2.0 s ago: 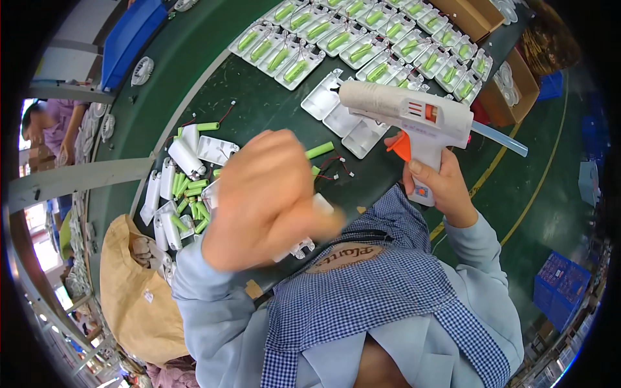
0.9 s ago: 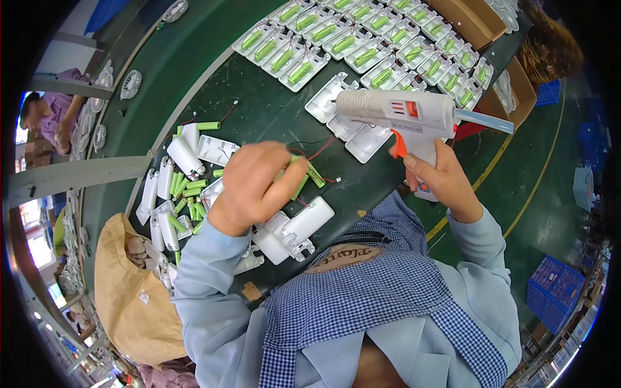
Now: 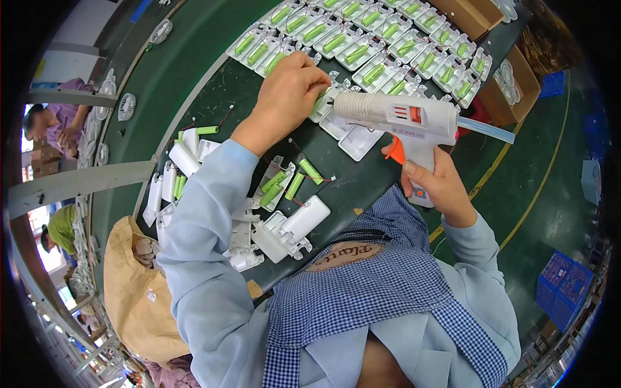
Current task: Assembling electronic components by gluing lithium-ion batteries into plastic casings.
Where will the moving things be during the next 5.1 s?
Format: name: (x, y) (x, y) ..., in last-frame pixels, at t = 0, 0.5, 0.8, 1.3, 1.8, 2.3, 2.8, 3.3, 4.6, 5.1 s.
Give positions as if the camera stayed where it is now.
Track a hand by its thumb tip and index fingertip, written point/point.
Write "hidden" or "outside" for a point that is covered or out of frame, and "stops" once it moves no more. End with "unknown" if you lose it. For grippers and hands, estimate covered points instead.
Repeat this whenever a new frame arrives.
white hot glue gun: (410, 123) (415, 126) (414, 113) (410, 113) (424, 132) (425, 138) (430, 142) (430, 140) (438, 167) (439, 164)
green battery with wire: (310, 171) (310, 171) (310, 171) (316, 173) (312, 167) (320, 155) (332, 136) (345, 116) stops
left hand: (323, 85)/(325, 82) (329, 89)/(329, 86) (308, 110)/(306, 107) (315, 162)/(295, 159) (316, 162)/(303, 157) (319, 142)/(316, 136) (350, 107)/(349, 102) (340, 107)/(338, 100) (327, 186)/(331, 167) (316, 162)/(317, 156)
right hand: (404, 165)/(396, 146) (409, 165)/(400, 148) (405, 154)/(398, 140) (402, 151)/(397, 144) (418, 171)/(409, 158) (418, 179)/(414, 169) (423, 183)/(414, 165) (421, 180)/(412, 167) (430, 206)/(425, 192) (430, 201)/(425, 189)

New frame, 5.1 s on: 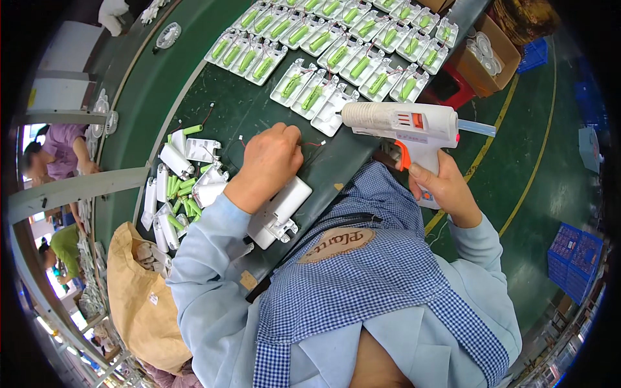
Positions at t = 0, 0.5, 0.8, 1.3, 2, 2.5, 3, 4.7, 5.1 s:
white hot glue gun: (413, 129) (418, 134) (420, 135) (415, 126) (414, 128) (400, 111) (400, 109) (405, 115) (408, 114)
green battery with wire: (291, 85) (291, 85) (291, 85) (291, 85) (291, 85) (280, 77) stops
green battery with wire: (311, 98) (311, 98) (311, 98) (311, 98) (311, 98) (301, 86) stops
green battery with wire: hidden (332, 115) (335, 116) (329, 116) (329, 116) (316, 103) stops
white plastic casing: (291, 83) (291, 83) (291, 83) (291, 83) (291, 83) (280, 75) stops
white plastic casing: (312, 96) (312, 96) (312, 96) (312, 96) (312, 96) (303, 84) stops
white plastic casing: (332, 113) (332, 113) (332, 113) (332, 113) (329, 115) (318, 101) stops
white plastic casing: (289, 200) (289, 200) (289, 200) (289, 200) (289, 200) (289, 200) (289, 200) (320, 157) (316, 155)
white plastic casing: (270, 229) (270, 229) (270, 229) (270, 229) (270, 229) (270, 229) (270, 229) (270, 229) (284, 212)
left hand: (295, 146)/(295, 140) (332, 100)/(334, 96) (336, 102)/(336, 100) (305, 121)/(307, 117) (313, 134)/(313, 124) (301, 119)/(300, 111) (249, 143)/(246, 139) (305, 182)/(314, 170) (276, 214)/(285, 196)
right hand: (410, 167)/(406, 158) (414, 172)/(404, 158) (415, 173)/(405, 157) (408, 162)/(398, 154) (409, 165)/(399, 155) (395, 145)/(382, 132) (398, 144)/(382, 130) (403, 150)/(386, 132) (406, 150)/(388, 131)

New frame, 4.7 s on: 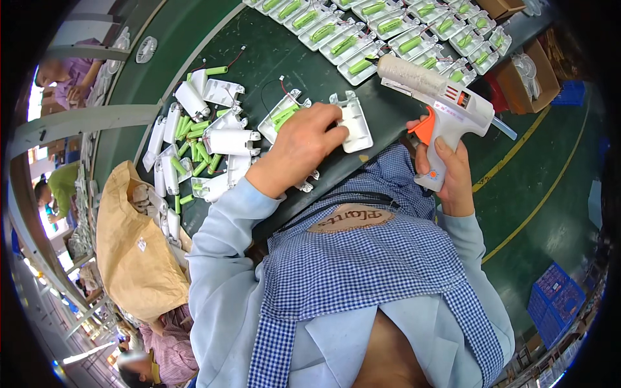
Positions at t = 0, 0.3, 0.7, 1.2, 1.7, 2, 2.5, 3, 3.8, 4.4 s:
white hot glue gun: (448, 105) (451, 104) (449, 104) (453, 105) (465, 113) (469, 115) (474, 118) (465, 129) (461, 111) (459, 117)
green battery with wire: (284, 113) (284, 113) (284, 113) (284, 113) (284, 113) (284, 113) (284, 113) (297, 111) hidden hidden
white plastic casing: (353, 122) (349, 119) (349, 119) (349, 106) (384, 81) (388, 81) (386, 82) (381, 87) stops
white plastic casing: (306, 180) (302, 172) (357, 180) (376, 130) (403, 117) (408, 111) (407, 109) (399, 111) stops
left hand: (330, 144)/(344, 135) (292, 173)/(307, 155) (346, 167)/(342, 165) (361, 125)/(354, 120) (389, 110)/(392, 103) (397, 110)/(396, 105) (389, 117)/(391, 109) (300, 104)/(289, 91) (326, 81)/(323, 77) (310, 91)/(318, 79)
right hand: (440, 138)/(424, 116) (443, 139)/(426, 115) (441, 139)/(424, 117) (446, 139)/(429, 118) (457, 146)/(440, 122) (459, 148)/(442, 124) (464, 156)/(451, 129) (455, 164)/(450, 151) (465, 148)/(460, 139) (454, 160)/(449, 157)

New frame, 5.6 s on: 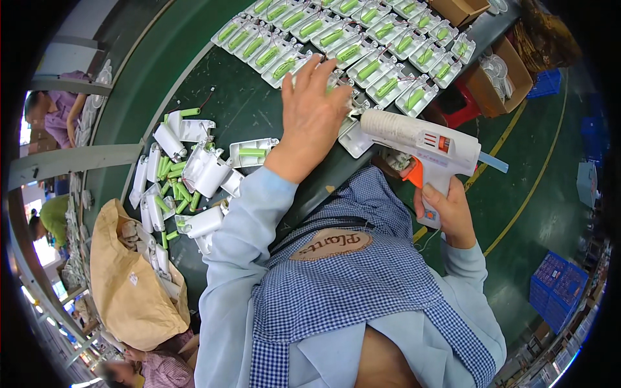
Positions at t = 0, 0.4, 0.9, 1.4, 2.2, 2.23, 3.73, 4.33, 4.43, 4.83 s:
white hot glue gun: (434, 148) (428, 140) (433, 145) (440, 169) (444, 172) (443, 172) (442, 169) (444, 169) (456, 169) (494, 166)
green battery with wire: hidden (339, 118) (339, 118) (339, 118) (339, 118) (339, 118) (339, 118) (342, 117) (345, 123) (372, 72)
green battery with wire: (251, 152) hidden hidden hidden (361, 135) (362, 135) (359, 131) (359, 135) (362, 141) (411, 40)
white plastic casing: (351, 112) (351, 112) (351, 112) (351, 112) (351, 112) (351, 112) (351, 112) (344, 114) (348, 119) (373, 71)
white plastic casing: (356, 141) (356, 141) (356, 141) (356, 141) (356, 141) (356, 141) (363, 131) (363, 134) (368, 139) (415, 41)
left hand: (343, 107)/(349, 96) (259, 154)/(271, 139) (263, 173)/(269, 151) (263, 159)/(266, 151) (360, 123)/(361, 119) (361, 123)/(363, 119) (342, 157)/(344, 143) (328, 148)/(336, 143) (330, 151)/(336, 146) (377, 44)/(387, 44)
right hand: (426, 185)/(418, 169) (418, 177)/(412, 166) (425, 183)/(414, 169) (431, 206)/(424, 190) (433, 210)/(424, 194) (433, 210)/(424, 193) (431, 206)/(423, 187) (438, 204)/(425, 184) (452, 207)/(435, 184) (486, 206)/(469, 175)

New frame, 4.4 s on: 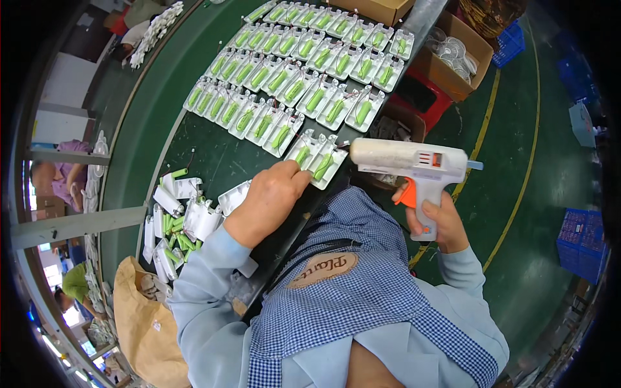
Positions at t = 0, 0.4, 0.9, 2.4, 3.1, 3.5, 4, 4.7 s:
white hot glue gun: (422, 166) (460, 150) (414, 141) (357, 152) (355, 161) (362, 158) (353, 172) (354, 166)
green battery with wire: (302, 156) (314, 104) (329, 49) hidden hidden hidden hidden hidden
green battery with wire: (322, 168) (346, 59) (351, 54) hidden hidden hidden hidden hidden
white plastic casing: (305, 151) (316, 102) (329, 49) hidden hidden hidden hidden hidden
white plastic casing: (326, 164) (348, 59) (351, 55) hidden hidden hidden hidden hidden
white plastic casing: (234, 198) (234, 198) (234, 198) (236, 198) (233, 206) (255, 160) (248, 169) (248, 169)
white plastic casing: hidden hidden (231, 230) (231, 230) (228, 231) (264, 179) (244, 184) (244, 184)
white plastic casing: hidden hidden hidden hidden hidden (194, 218) (194, 218) (201, 193)
left hand: (299, 183)/(303, 178) (319, 73)/(328, 70) (260, 147)/(264, 140) (223, 208)/(221, 200) (226, 219)/(222, 216) (264, 178)/(257, 180) (252, 212)/(238, 183) (209, 206)/(207, 205)
right hand: (425, 204)/(407, 187) (462, 192)/(438, 167) (427, 187)/(398, 159) (370, 197)/(345, 175) (366, 202)/(345, 180) (367, 201)/(349, 174) (359, 211)/(345, 190) (360, 208)/(345, 182)

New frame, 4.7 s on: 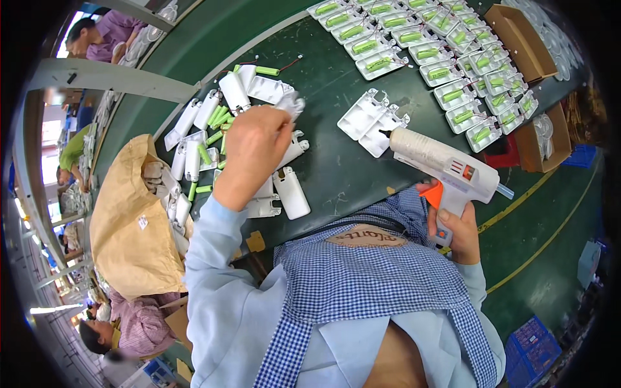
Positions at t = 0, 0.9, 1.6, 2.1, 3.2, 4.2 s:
white hot glue gun: (454, 174) (451, 176) (451, 174) (461, 186) (466, 182) (467, 166)
white plastic casing: (288, 107) (360, 118) stops
white plastic casing: (292, 149) (333, 153) (317, 81) (339, 93) (338, 107) (338, 107)
white plastic casing: (269, 90) (269, 90) (269, 90) (269, 90) (290, 70) (316, 94)
left hand: (288, 125)/(286, 122) (316, 172)/(319, 144) (316, 96)/(309, 95) (339, 114)/(333, 109) (276, 66)/(272, 67) (266, 111)/(272, 102)
right hand: (442, 213)/(433, 180) (438, 218)/(434, 188) (440, 213)/(430, 183) (449, 224)/(441, 194) (456, 224)/(445, 193) (459, 210)/(444, 178)

